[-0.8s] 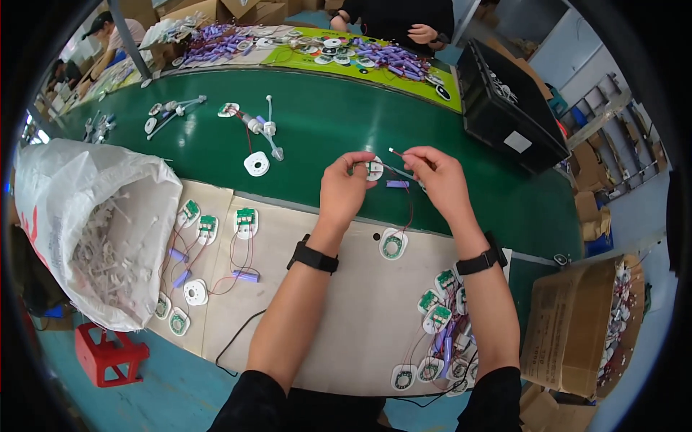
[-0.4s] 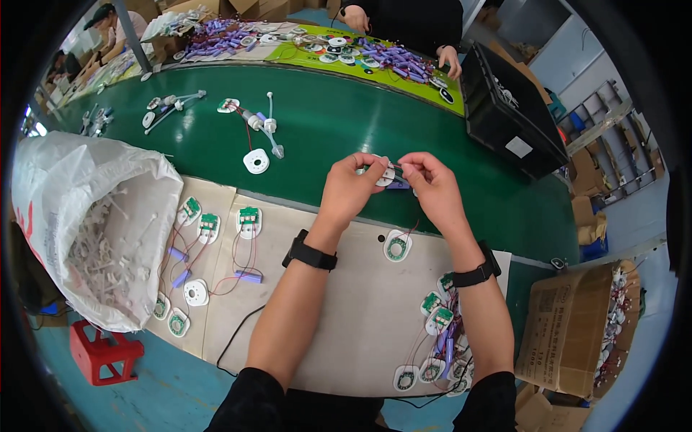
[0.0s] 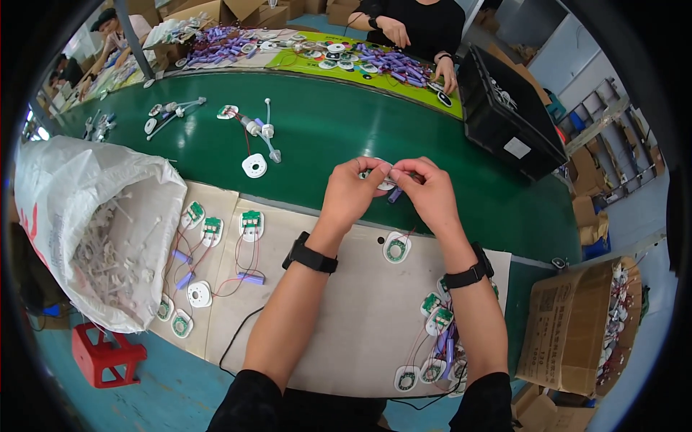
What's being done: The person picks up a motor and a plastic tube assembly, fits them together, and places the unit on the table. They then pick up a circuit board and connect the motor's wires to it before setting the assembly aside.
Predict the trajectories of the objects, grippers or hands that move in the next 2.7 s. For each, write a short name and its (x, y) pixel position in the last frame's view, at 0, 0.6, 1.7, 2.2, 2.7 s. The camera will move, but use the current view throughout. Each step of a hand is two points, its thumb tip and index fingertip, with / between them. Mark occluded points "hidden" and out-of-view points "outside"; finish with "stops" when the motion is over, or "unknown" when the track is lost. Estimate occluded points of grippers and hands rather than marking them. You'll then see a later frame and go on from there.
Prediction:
left hand: (386, 166)/(386, 166) (381, 168)/(378, 153) stops

